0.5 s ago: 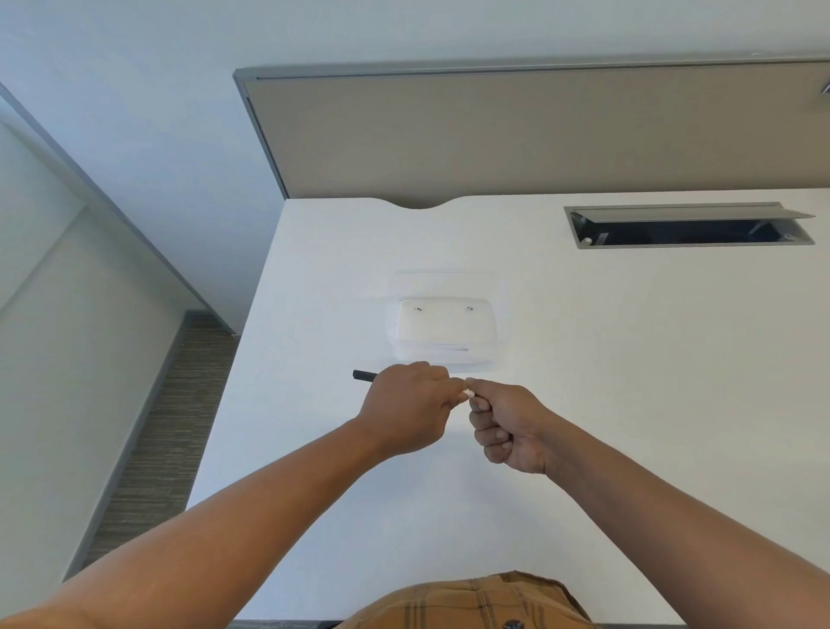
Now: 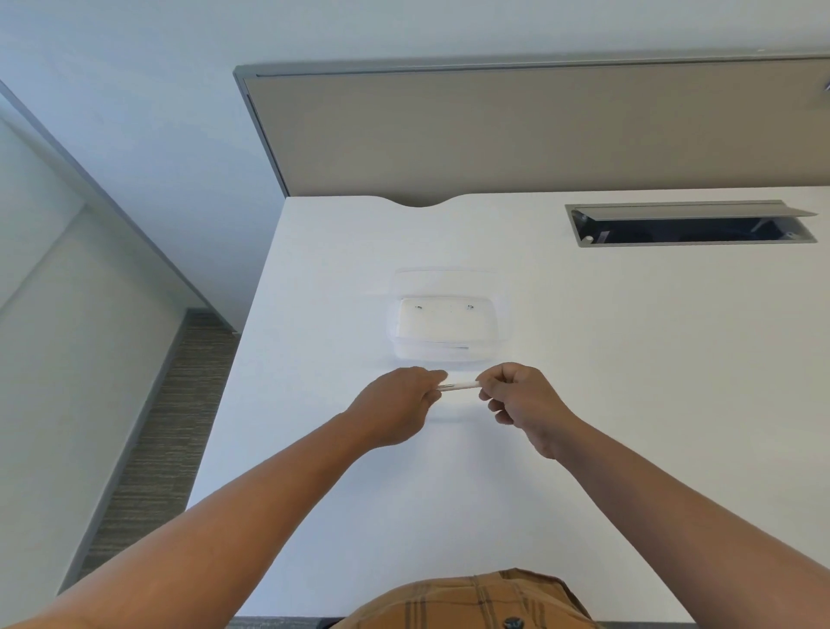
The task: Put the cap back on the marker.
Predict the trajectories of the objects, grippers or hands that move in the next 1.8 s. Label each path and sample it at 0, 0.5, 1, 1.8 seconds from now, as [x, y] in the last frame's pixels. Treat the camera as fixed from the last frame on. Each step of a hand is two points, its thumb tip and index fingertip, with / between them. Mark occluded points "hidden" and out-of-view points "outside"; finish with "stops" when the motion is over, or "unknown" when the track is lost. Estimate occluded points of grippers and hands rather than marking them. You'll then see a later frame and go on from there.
left hand: [430, 388]/[434, 383] [399, 398]/[410, 393] [396, 400]/[409, 406] [395, 404]/[406, 390]
right hand: [485, 382]/[481, 388] [490, 402]/[486, 398] [494, 403]/[483, 406] [494, 406]/[481, 394]

